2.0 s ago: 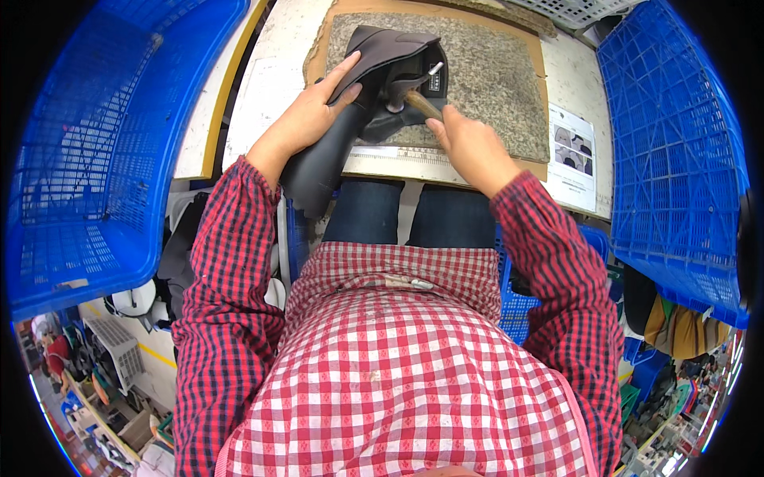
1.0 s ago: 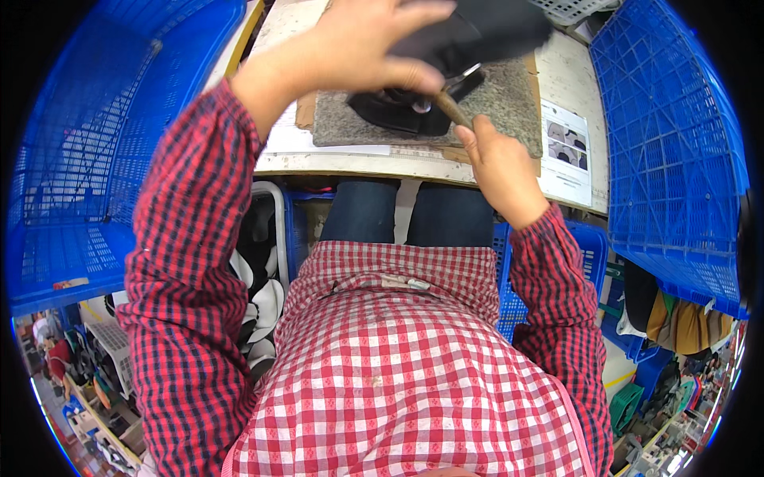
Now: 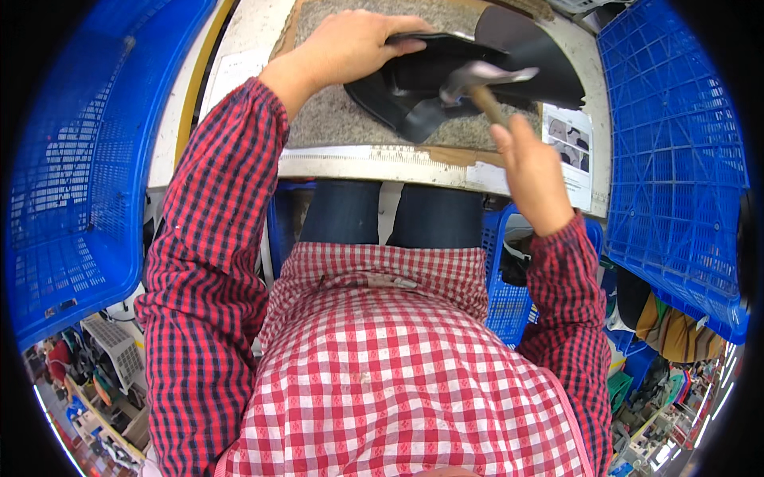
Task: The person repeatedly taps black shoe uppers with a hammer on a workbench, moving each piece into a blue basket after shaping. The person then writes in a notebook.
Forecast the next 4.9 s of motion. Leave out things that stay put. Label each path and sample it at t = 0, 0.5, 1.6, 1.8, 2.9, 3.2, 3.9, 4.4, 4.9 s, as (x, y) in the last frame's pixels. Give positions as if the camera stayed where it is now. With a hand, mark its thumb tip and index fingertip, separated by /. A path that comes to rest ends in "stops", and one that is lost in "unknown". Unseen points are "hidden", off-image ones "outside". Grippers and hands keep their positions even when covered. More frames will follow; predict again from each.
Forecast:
black shoe upper: (463, 69) (182, 162) (165, 311) (211, 318) hidden hidden hidden hidden (231, 355)
wooden-handled hammer: (488, 104) (513, 102) (498, 107) (498, 107) (498, 107) (498, 107) (498, 107) (488, 117) (577, 111)
white and brown notebook: hidden hidden hidden hidden hidden hidden hidden (218, 328) (449, 135)
left hand: (421, 46)/(428, 30) (190, 183)/(179, 161) (148, 323)/(157, 315) (185, 342)/(194, 339) (269, 203)/(272, 203) (270, 209)/(272, 209) (252, 220)/(253, 217) (182, 349)/(187, 346) (375, 161)/(397, 131)
right hand: (491, 123)/(508, 129) (520, 115)/(530, 104) (400, 138)/(381, 116) (402, 103)/(394, 79) (397, 162)/(381, 119) (397, 162)/(375, 115) (387, 156)/(376, 115) (512, 152)/(519, 130) (509, 164)/(485, 119)

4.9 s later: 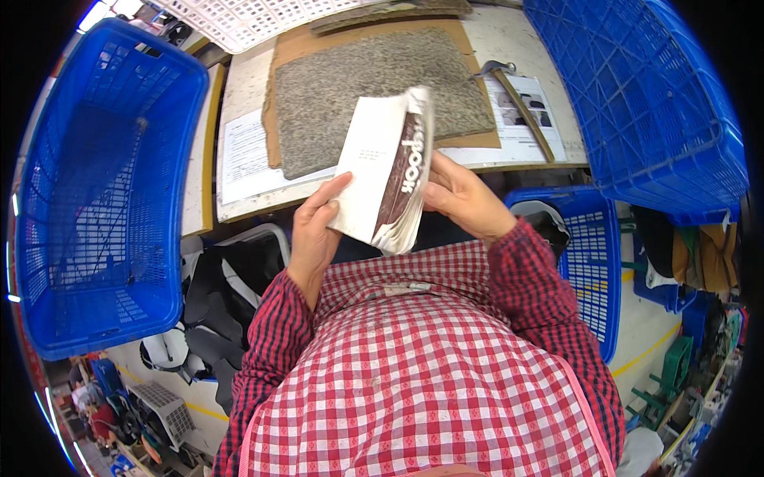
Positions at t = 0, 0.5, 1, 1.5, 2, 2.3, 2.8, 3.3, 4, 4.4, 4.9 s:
white and brown notebook: (384, 171) (401, 175) (373, 182) (375, 186) (387, 185) (374, 176) (395, 130) (390, 132) (388, 114) stops
black pen: hidden hidden hidden hidden hidden hidden hidden hidden hidden (500, 33) (399, 93)
left hand: (336, 208)/(348, 180) (384, 219)/(391, 193) (399, 182)/(383, 164) (377, 159)/(378, 155) (362, 163)/(370, 156) (283, 148)/(291, 135) (308, 109)/(295, 84) (404, 155)/(400, 112) (397, 150)/(392, 116) (403, 136)/(392, 96) (394, 128)/(397, 126)
right hand: (430, 180)/(411, 146) (410, 188)/(405, 161) (372, 229)/(390, 163) (377, 228)/(391, 160) (399, 191)/(398, 165) (441, 163)/(430, 156) (445, 104)/(440, 98) (461, 30)/(458, 26) (468, 61)/(484, 63) (490, 5)/(495, 4) (387, 66)/(397, 52)

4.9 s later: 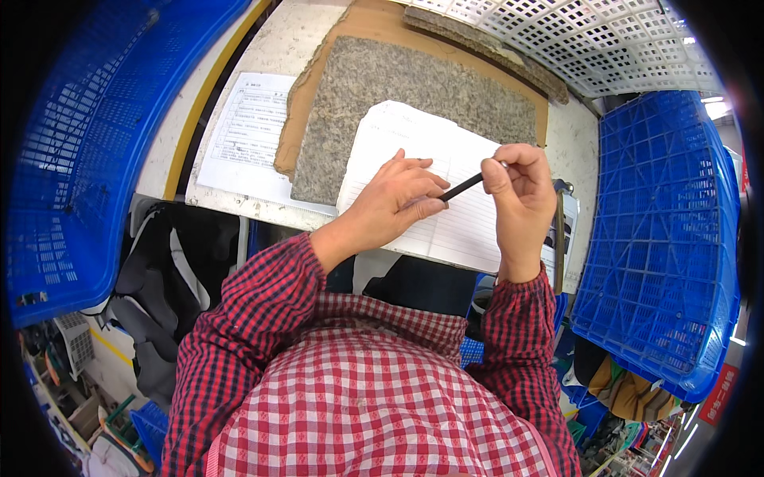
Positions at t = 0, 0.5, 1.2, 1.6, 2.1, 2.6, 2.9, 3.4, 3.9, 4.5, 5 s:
black pen: (468, 185) (525, 180) (465, 137) (470, 135) (469, 137) (467, 137) (466, 137) (464, 137) (464, 136) stops
left hand: (437, 208)/(437, 204) (425, 199)/(430, 176) (422, 196)/(417, 145) (408, 192)/(414, 166) (407, 191)/(415, 161) (414, 195)/(420, 151) (413, 194)/(422, 149) unknown
right hand: (483, 162)/(499, 153) (522, 161)/(486, 157) (425, 116)/(435, 119) (430, 107)/(437, 113) (425, 111)/(437, 117) (427, 118)/(441, 132) stops

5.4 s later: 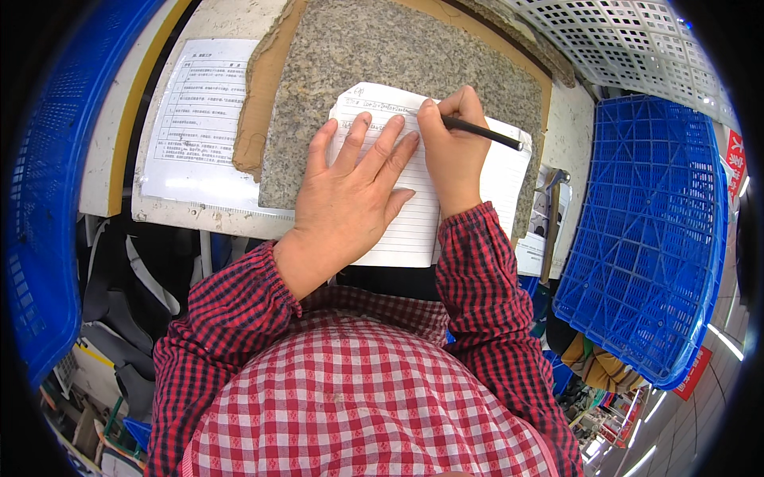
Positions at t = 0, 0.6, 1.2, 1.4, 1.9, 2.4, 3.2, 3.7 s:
white and brown notebook: (429, 180) (429, 180) (423, 169) (423, 165) (456, 160) (400, 187) hidden hidden
black pen: (473, 129) (478, 127) (500, 267) (476, 260) (500, 257) (451, 290) (483, 178) (467, 67)
right hand: (426, 102)/(440, 118) (432, 97)/(446, 113) (486, 235)/(504, 216) (465, 237)/(486, 218) (492, 234)/(511, 223) (425, 272)/(446, 252) (464, 205)/(461, 199) (489, 80)/(492, 74)

